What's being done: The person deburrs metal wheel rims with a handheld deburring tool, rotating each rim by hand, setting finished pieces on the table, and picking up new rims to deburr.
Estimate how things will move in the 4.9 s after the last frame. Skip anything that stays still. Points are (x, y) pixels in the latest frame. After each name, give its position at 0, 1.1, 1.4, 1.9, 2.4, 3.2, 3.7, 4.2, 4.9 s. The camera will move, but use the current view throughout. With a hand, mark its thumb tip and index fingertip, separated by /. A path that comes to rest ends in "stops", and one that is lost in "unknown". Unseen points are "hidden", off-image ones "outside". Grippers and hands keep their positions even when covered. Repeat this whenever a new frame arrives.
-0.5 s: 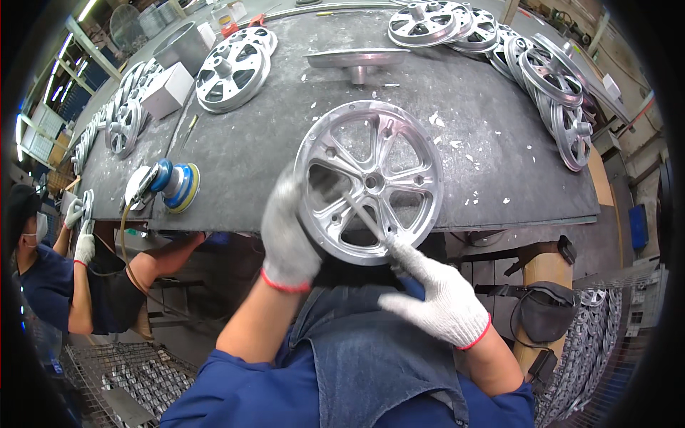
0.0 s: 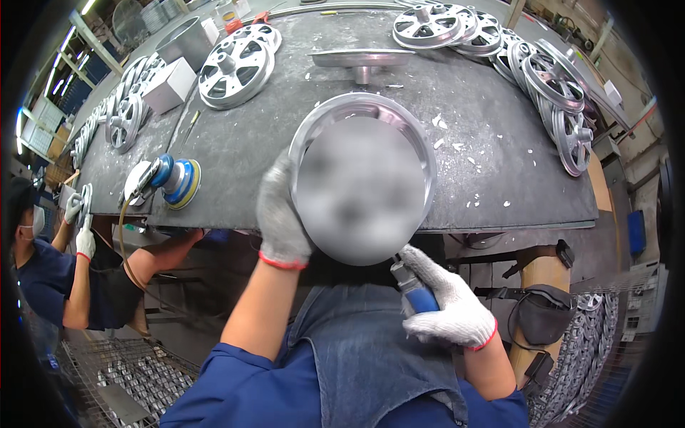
silver five-spoke wheel rim: (363, 179) (364, 171) (368, 169) (367, 171) (364, 177) (354, 186) (348, 192) (343, 200) (347, 177)
blue-handled deburring tool: (405, 277) (395, 185) (396, 203) (398, 191) (403, 237) (391, 231) (372, 226) (402, 217) (394, 227)
left hand: (287, 164)/(310, 148) (318, 109)/(333, 110) (330, 100)/(346, 104) (304, 125)/(326, 120) (301, 177)/(303, 146) (294, 200)/(284, 164) (292, 171)/(303, 159) (265, 157)/(274, 134) (310, 213)/(296, 190)
right hand: (400, 323)/(396, 251) (421, 219)/(394, 182) (408, 234)/(387, 177) (402, 230)/(394, 182) (393, 263)/(385, 207) (386, 281)/(383, 200) (371, 263)/(373, 208) (385, 266)/(400, 188) (389, 285)/(390, 202)

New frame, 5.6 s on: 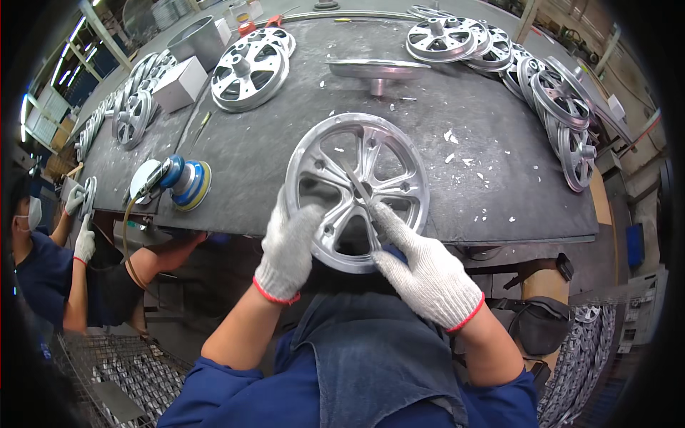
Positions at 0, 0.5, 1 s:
silver five-spoke wheel rim: (360, 192) (357, 199) (352, 208)
blue-handled deburring tool: (380, 225) (406, 246) (377, 252)
left hand: (313, 208)/(317, 182) (302, 214)/(299, 185) (317, 249)/(318, 224)
right hand: (379, 257)/(379, 206) (391, 293)/(400, 220) (373, 289)/(377, 226)

